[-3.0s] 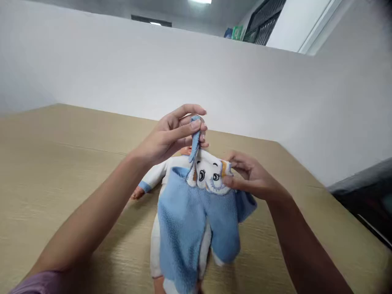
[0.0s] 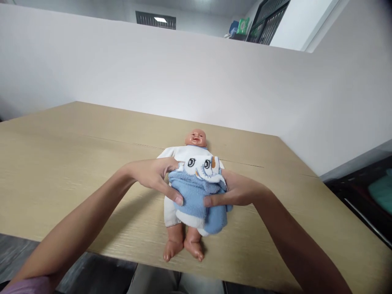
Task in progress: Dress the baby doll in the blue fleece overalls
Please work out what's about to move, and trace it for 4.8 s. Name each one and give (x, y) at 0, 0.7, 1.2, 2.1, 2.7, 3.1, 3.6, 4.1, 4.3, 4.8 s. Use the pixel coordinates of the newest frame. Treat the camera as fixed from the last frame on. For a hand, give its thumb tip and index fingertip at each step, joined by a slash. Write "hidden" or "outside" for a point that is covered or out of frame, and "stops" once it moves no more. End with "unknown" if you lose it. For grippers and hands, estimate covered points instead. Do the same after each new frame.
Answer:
blue fleece overalls: (199, 194) (192, 244) (185, 225) (183, 225) (182, 231) (182, 228) (183, 210) (186, 198) (188, 201) (190, 202)
left hand: (181, 206)/(187, 194) (179, 290)/(181, 256) (178, 213)/(179, 215) (171, 225)/(175, 213) (169, 228)/(163, 236) (167, 225)/(167, 207) (165, 200)/(165, 192) (168, 192)/(170, 186) (168, 201)/(172, 189) (190, 183)/(194, 173)
right hand: (204, 208)/(189, 184) (197, 274)/(196, 244) (189, 222)/(185, 210) (190, 225)/(188, 223) (185, 225)/(181, 212) (189, 225)/(182, 212) (185, 209)/(181, 206) (190, 193)/(188, 184) (196, 195)/(193, 186) (204, 189)/(200, 185)

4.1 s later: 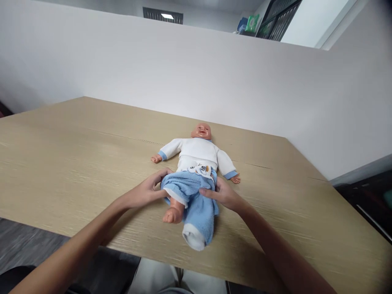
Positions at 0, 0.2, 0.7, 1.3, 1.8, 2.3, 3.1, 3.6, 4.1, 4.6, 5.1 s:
blue fleece overalls: (193, 196) (195, 199) (198, 200) (205, 202) (211, 199) (209, 197) (208, 198) (211, 210) (205, 220) (208, 204) (201, 201)
left hand: (175, 189)/(177, 183) (176, 198)/(179, 186) (198, 181)/(202, 171) (204, 202)/(206, 192) (198, 208)/(211, 201) (195, 207)/(212, 201) (212, 198)/(222, 186) (206, 209)/(211, 192) (197, 217)/(208, 193) (205, 210)/(215, 191) (190, 206)/(192, 189)
right hand: (198, 191)/(195, 182) (204, 194)/(200, 185) (212, 188)/(207, 183) (228, 185)/(216, 184) (231, 182)/(221, 182) (229, 192)/(217, 192) (220, 198)/(214, 194) (214, 217)/(219, 210) (214, 228)/(216, 217) (218, 215)/(226, 202) (222, 211)/(223, 203)

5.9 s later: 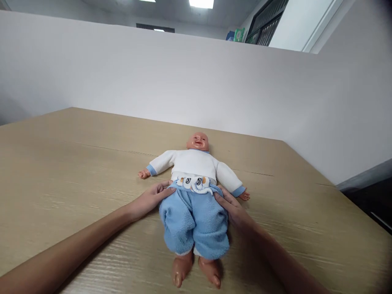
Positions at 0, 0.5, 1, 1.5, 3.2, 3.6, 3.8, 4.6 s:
blue fleece overalls: (195, 212) (193, 190) (191, 203) (191, 201) (196, 203) stops
baby doll in white suit: (194, 180) (194, 176) (193, 182) (193, 182) (197, 184) (199, 185) (198, 186) (198, 183)
left hand: (179, 188)/(181, 190) (185, 159)/(179, 166) (179, 169)/(181, 174) (172, 180)/(178, 176) (176, 177)/(178, 172) (175, 171)/(175, 173) (177, 169)/(176, 171) (170, 164)/(171, 165)
right hand: (215, 193)/(210, 188) (214, 170)/(216, 172) unknown

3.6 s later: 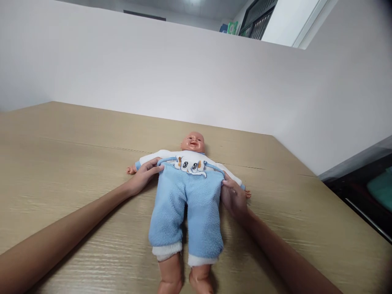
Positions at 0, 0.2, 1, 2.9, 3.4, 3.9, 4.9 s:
blue fleece overalls: (188, 199) (188, 201) (188, 199) (182, 192) (183, 191) (183, 189) (185, 195)
baby doll in white suit: (190, 180) (190, 181) (189, 178) (185, 175) (187, 173) (186, 172) (187, 179)
left hand: (166, 166)/(166, 169) (167, 164)/(167, 167) (161, 159)/(162, 160) (164, 147)/(163, 152) unknown
right hand: (221, 181)/(211, 171) (216, 182)/(208, 172) (175, 149)/(173, 148) (181, 152)/(187, 154) (188, 152)/(190, 154) (186, 150)/(190, 154) (235, 190)/(238, 180)

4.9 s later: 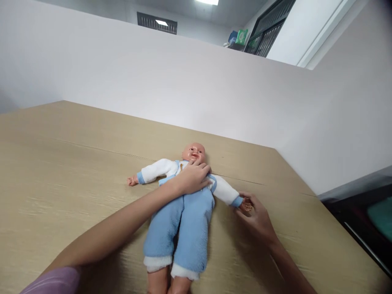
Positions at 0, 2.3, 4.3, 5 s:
left hand: (212, 182)/(209, 175) (202, 171)/(205, 169) (217, 197)/(208, 191) (219, 193)/(220, 183)
right hand: (233, 206)/(237, 195) (213, 173)/(208, 175) unknown

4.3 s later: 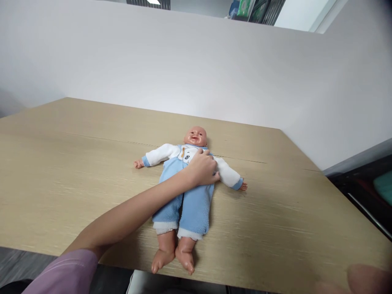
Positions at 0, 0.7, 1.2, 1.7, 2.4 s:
left hand: (220, 174)/(210, 170) (221, 170)/(222, 162) (179, 152)/(178, 150) (173, 158)/(167, 165) (177, 154)/(176, 152)

